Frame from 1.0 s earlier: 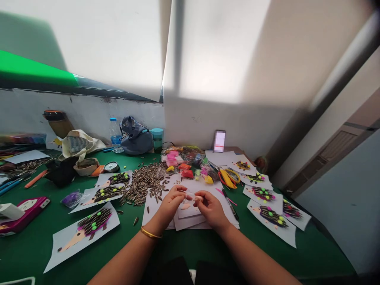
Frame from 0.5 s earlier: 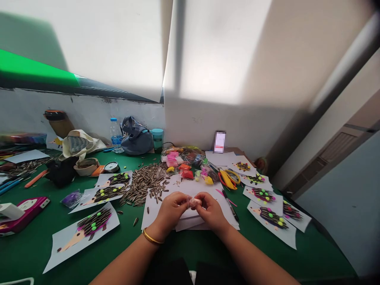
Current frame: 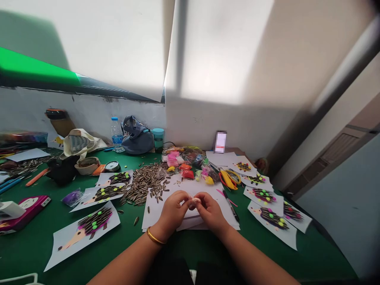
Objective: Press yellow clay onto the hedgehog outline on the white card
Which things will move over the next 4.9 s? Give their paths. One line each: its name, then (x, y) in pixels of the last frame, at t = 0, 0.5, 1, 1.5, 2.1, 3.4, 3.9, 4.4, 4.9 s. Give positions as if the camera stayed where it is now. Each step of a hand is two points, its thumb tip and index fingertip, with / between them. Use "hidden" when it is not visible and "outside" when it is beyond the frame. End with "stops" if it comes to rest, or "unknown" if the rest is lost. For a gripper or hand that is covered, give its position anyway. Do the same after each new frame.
white card with hedgehog outline: (191, 213) (191, 213) (191, 213) (191, 213) (191, 213) (194, 205) (183, 209) stops
pale yellow clay lump: (195, 201) (195, 202) (197, 194) (194, 183) (194, 183) (194, 183) (193, 185) (192, 187) (192, 190)
left hand: (195, 200)/(193, 206) (194, 200)/(193, 202) (182, 191)/(183, 195) (187, 195)/(185, 196) (192, 198)/(190, 186) (183, 201)/(186, 201) (180, 187)/(181, 192) (179, 187)/(176, 184) (182, 193)/(183, 192)
right hand: (195, 201)/(194, 201) (195, 201)/(194, 201) (197, 195)/(196, 194) (202, 186)/(196, 175) (193, 204)/(188, 199) (208, 197)/(206, 197) (179, 192)/(176, 191) (193, 184)/(194, 181) (191, 193)/(188, 186)

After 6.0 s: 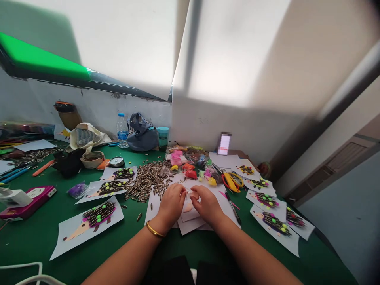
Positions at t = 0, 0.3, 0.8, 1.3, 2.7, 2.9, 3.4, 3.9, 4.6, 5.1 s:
white card with hedgehog outline: (190, 208) (190, 208) (190, 208) (190, 208) (197, 211) stops
pale yellow clay lump: (194, 195) (197, 186) (198, 182) stops
left hand: (184, 192)/(186, 195) (185, 187)/(184, 185) (190, 191)/(185, 182) (192, 192)/(192, 186) (183, 204)/(191, 199) (185, 205)/(190, 203) (186, 207)/(190, 210) (183, 210)/(193, 196) unknown
right hand: (193, 196)/(190, 189) (196, 189)/(194, 184) (201, 187)/(195, 182) (191, 201)/(192, 203) (209, 202)/(206, 203) (208, 203)/(205, 204) (208, 203)/(206, 205) (205, 203)/(202, 204) (211, 208)/(201, 203) (212, 208)/(202, 203)

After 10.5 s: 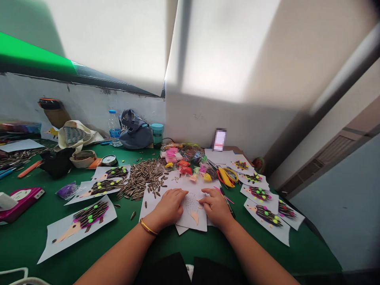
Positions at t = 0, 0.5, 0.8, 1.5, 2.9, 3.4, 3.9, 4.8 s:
white card with hedgehog outline: (192, 210) (190, 205) (189, 204) (189, 204) (191, 203) (192, 202) (190, 200) (192, 199)
pink sculpting tool: (227, 199) (227, 199) (227, 199) (227, 199) (224, 190) (212, 186) (204, 200) (206, 201)
left hand: (178, 206)/(188, 193) (177, 200)/(184, 188) (176, 195)/(178, 190) (177, 196)/(179, 193) (185, 225)/(187, 190) (187, 216)/(188, 192) (182, 209)/(185, 187) (195, 219)/(195, 204)
right hand: (207, 202)/(199, 203) (208, 203)/(199, 191) (206, 204)/(198, 201) (205, 207)/(195, 207) (228, 192)/(226, 194) (213, 187)/(212, 188) (201, 202)/(199, 196) (201, 202)/(197, 201)

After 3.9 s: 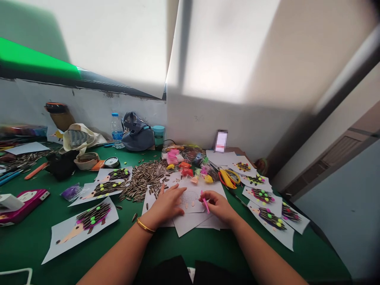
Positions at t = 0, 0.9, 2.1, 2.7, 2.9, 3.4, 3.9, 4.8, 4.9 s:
left hand: (183, 211)/(186, 189) (197, 222)/(196, 206) (198, 222)/(197, 203) (187, 210)/(190, 192) stops

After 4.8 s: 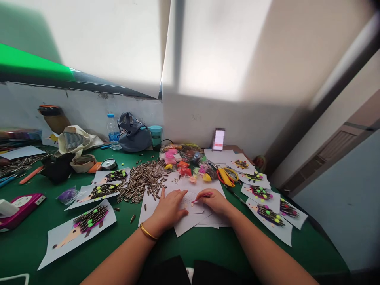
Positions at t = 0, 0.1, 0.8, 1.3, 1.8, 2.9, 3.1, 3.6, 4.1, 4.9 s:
pink sculpting tool: (201, 199) (201, 199) (200, 200) (201, 200) (201, 200) (203, 209) (203, 209) (203, 207) stops
right hand: (198, 199)/(196, 199) (198, 198)/(196, 198) (198, 199)/(197, 200) (198, 199)/(197, 201) (199, 197)/(198, 198) (202, 208)/(199, 209) (201, 208)/(198, 209) (202, 207)/(199, 208) stops

